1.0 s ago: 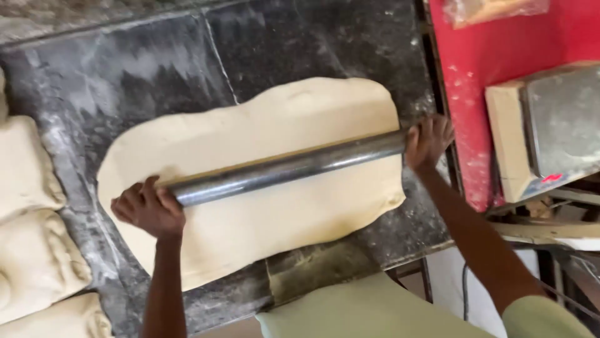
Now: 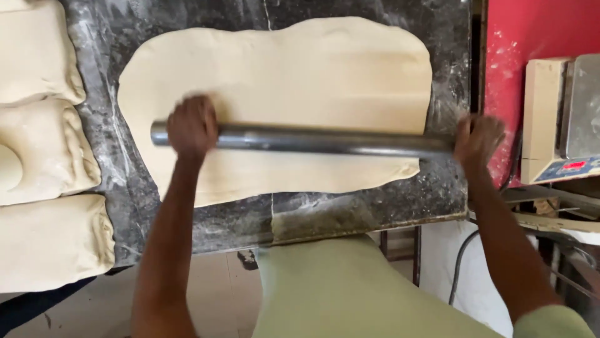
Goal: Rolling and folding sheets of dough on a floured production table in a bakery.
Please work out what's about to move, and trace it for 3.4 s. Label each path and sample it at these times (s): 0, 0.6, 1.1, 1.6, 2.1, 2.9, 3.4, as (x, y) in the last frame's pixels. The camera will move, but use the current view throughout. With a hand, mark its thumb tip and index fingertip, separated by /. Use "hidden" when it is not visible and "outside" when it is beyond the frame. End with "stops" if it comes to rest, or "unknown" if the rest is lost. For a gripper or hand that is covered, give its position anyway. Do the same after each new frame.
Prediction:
metal rolling pin: (319, 141) (324, 69) (326, 128) (317, 180) (284, 109) (285, 141) (298, 200)
left hand: (207, 106)/(207, 105) outside (227, 136)/(213, 131) (209, 210)/(191, 188) (131, 98)/(132, 97) (153, 147)/(136, 142) (165, 224)/(160, 197)
right hand: (466, 118)/(472, 118) (455, 16)/(462, 21) (419, 127)/(433, 104) (422, 170)/(430, 148) (410, 85)/(419, 78) (394, 144)/(411, 123) (400, 197)/(405, 171)

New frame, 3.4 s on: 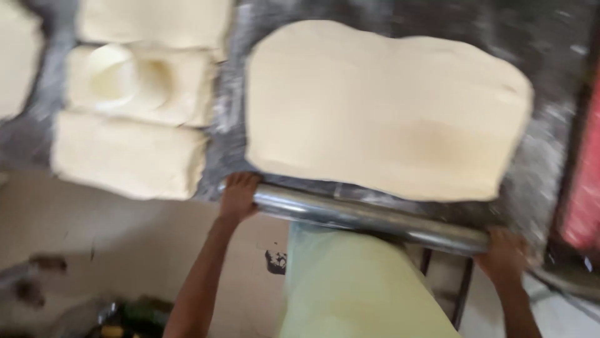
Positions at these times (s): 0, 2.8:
metal rolling pin: (373, 221) (517, 220)
left hand: (257, 204)/(261, 180) (472, 209)/(482, 212)
right hand: (477, 253)/(489, 226) (495, 280)/(491, 261)

